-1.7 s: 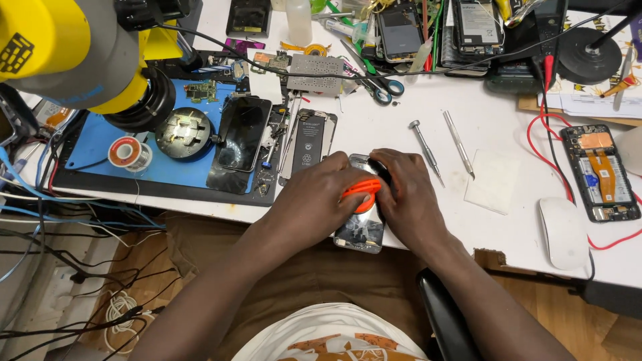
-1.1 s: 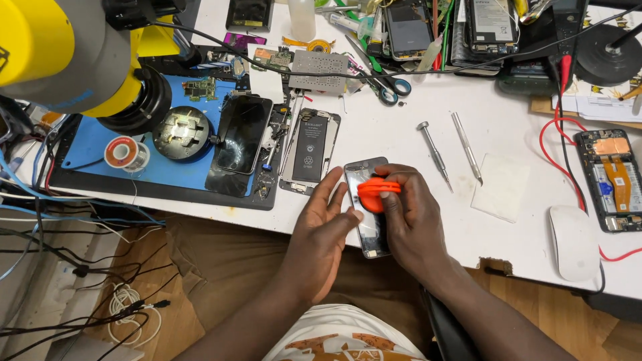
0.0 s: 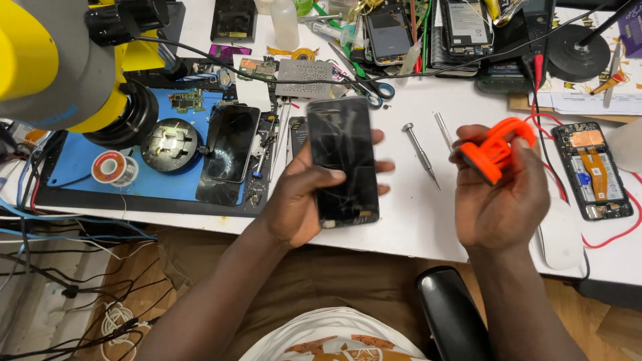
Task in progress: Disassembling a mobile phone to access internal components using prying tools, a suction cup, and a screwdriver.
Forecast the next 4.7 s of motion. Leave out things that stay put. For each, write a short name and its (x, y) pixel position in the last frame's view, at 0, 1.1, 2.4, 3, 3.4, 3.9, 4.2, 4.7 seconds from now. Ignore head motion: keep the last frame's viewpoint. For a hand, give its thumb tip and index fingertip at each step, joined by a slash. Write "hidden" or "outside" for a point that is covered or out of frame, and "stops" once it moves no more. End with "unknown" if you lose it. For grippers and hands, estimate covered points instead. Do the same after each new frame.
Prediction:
cracked-screen smartphone: (343, 160) (370, 103) (426, 325) (411, 338) (408, 327) (409, 311) (394, 273) (379, 136)
orange suction cup: (495, 151) (384, 227) (384, 227) (384, 227) (384, 227) (384, 227) (384, 227) (395, 214)
left hand: (345, 175)/(357, 122) (367, 43)/(407, 53) (425, 351)/(431, 314) outside/(437, 325) (407, 355)/(434, 315) (411, 342)/(436, 306) (405, 311)/(435, 279) (366, 63)/(427, 80)
right hand: (519, 142)/(500, 134) (388, 212)/(386, 194) (276, 190)/(268, 197) (269, 191)/(262, 196) (248, 197)/(259, 200) (252, 191)/(250, 196) (316, 173)/(310, 173) (395, 220)/(393, 212)

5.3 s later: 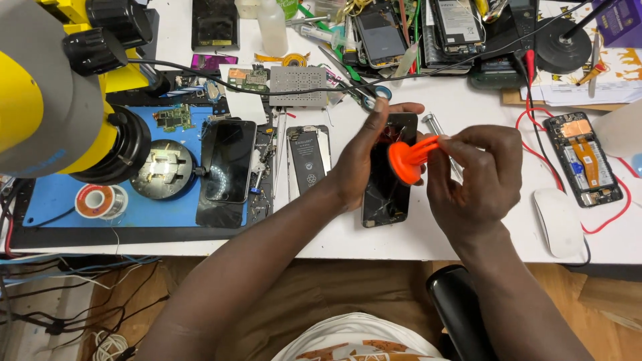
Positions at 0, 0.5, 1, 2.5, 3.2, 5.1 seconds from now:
cracked-screen smartphone: (388, 174) (380, 168) (382, 178) (391, 149) (391, 141) (383, 193)
orange suction cup: (410, 159) (400, 140) (410, 154) (434, 154) (432, 144) (501, 145)
left hand: (378, 100)/(425, 111) (388, 123)/(413, 98) (405, 128)/(434, 108) (416, 139)/(436, 110) (412, 135)/(425, 107) (403, 171)/(399, 140)
right hand: (446, 134)/(446, 142) (424, 152)/(424, 156) (412, 194)/(403, 144) (419, 186)/(417, 165) (422, 171)/(420, 168) outside

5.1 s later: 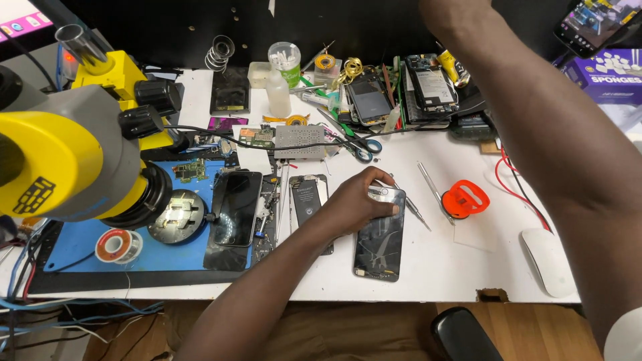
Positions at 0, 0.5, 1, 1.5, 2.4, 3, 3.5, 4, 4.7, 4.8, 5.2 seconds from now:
cracked-screen smartphone: (380, 235) (391, 213) (400, 213) (399, 214) (401, 217) (412, 230) (422, 243) (432, 244) (378, 215) (380, 217) (377, 223)
thin metal prying blade: hidden (421, 136) (417, 200) (415, 198) (425, 209) (425, 213) (415, 220) (441, 198) (392, 200) (393, 201) (382, 207)
left hand: (397, 214)/(392, 187) (411, 197)/(415, 177) (416, 207)/(426, 183) (419, 211)/(430, 188) (423, 227)/(428, 194) (434, 240)/(405, 215) (440, 243)/(417, 231) (440, 237)/(423, 223) (381, 199)/(348, 195) (373, 196)/(347, 198) (350, 206)/(347, 208)
right hand: (447, 4)/(438, 15) (434, 141)/(439, 130) (437, 199)/(436, 197) (432, 196)/(429, 196) (432, 210)/(432, 206) (440, 226)/(442, 230) (428, 233)/(435, 240) (447, 211)/(451, 215) (401, 207)/(404, 205) (399, 206)/(400, 205) (388, 216)/(392, 214)

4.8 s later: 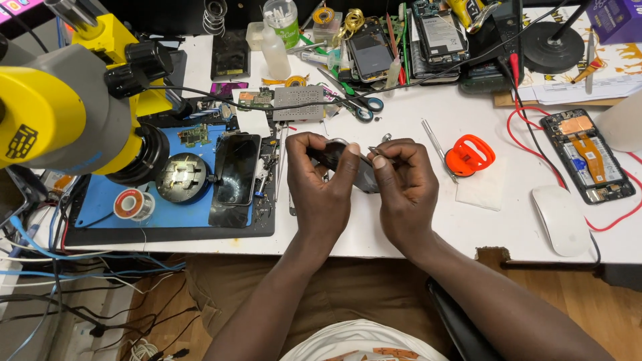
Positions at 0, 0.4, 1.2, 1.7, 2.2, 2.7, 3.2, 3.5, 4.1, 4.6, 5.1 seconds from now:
cracked-screen smartphone: (359, 168) (355, 174) (352, 175) (350, 177) (357, 189) (368, 195) (362, 188) (356, 189) (364, 179) (341, 183) (362, 199)
thin metal prying blade: (373, 152) (360, 158) (356, 162) (354, 164) (358, 166) (360, 168) (375, 184) (367, 183) (394, 167) (401, 156) (399, 157)
left hand: (350, 147)/(325, 150) (325, 157)/(326, 160) (325, 163)/(325, 166) (326, 166)/(326, 167) (331, 169)/(326, 172) (344, 169)/(330, 176) (338, 163)/(323, 172) (332, 163)/(318, 173) (366, 163)/(349, 144) (324, 158)/(354, 134) (344, 167)/(394, 175)
right hand: (378, 157)/(381, 157) (365, 166)/(371, 165) (368, 169)/(367, 169) (364, 167)/(362, 165) (363, 171)/(367, 171) (361, 176)/(365, 178) (377, 184)/(380, 184) (374, 186)/(378, 188) (392, 171)/(396, 169) (406, 158)/(410, 156) (410, 160)/(400, 149)

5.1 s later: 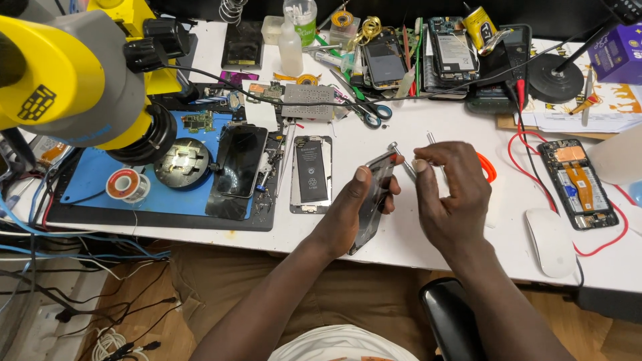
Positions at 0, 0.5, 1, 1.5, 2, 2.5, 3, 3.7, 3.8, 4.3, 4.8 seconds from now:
cracked-screen smartphone: (373, 201) (381, 228) (375, 217) (374, 212) (374, 212) (365, 203) (355, 117) (356, 86) (355, 86) (359, 90) (372, 94)
thin metal prying blade: (413, 163) hidden hidden hidden hidden hidden hidden hidden hidden hidden (425, 151)
left hand: (361, 167)/(405, 181) (387, 174)/(414, 158) (373, 164)/(398, 179) (375, 168)/(395, 181) (374, 169)/(395, 180) (360, 144)/(396, 169) (386, 125)/(361, 84) (335, 63)/(368, 54) (334, 62)/(369, 53) (335, 59)/(366, 52) (337, 55)/(355, 31)
right hand: (424, 167)/(414, 155) (393, 164)/(398, 179) (362, 133)/(383, 159) (368, 135)/(384, 161) (367, 136)/(381, 164) (365, 149)/(364, 150) (396, 113)/(390, 100) (359, 145)/(376, 101) (361, 143)/(377, 101) (364, 140)/(380, 102) (389, 147)/(402, 99)

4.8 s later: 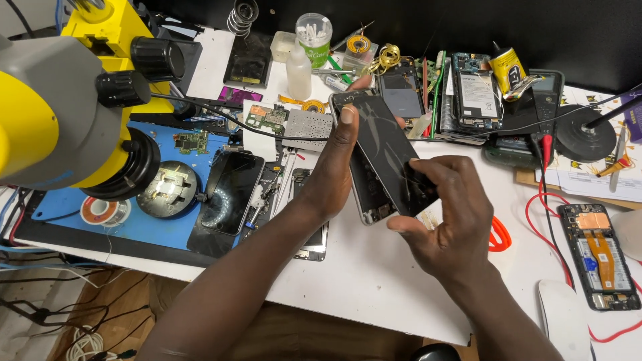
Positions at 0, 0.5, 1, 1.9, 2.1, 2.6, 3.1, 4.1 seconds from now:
cracked-screen smartphone: (382, 157) (393, 196) (404, 218) (403, 214) (404, 210) (376, 240) (371, 291) (379, 261)
left hand: (346, 111)/(370, 78) (363, 118)/(410, 130) (391, 136)/(453, 158) (374, 128)/(435, 157) (367, 122)/(433, 148) (328, 182)/(349, 174) (387, 261)/(386, 231) (371, 232)/(377, 225)
right hand: (395, 228)/(416, 164) (477, 217)/(466, 182) (503, 166)/(490, 165) (455, 164)/(451, 159) (443, 172)/(434, 155) (395, 201)/(390, 189) (395, 252)/(387, 236) (251, 232)/(246, 231)

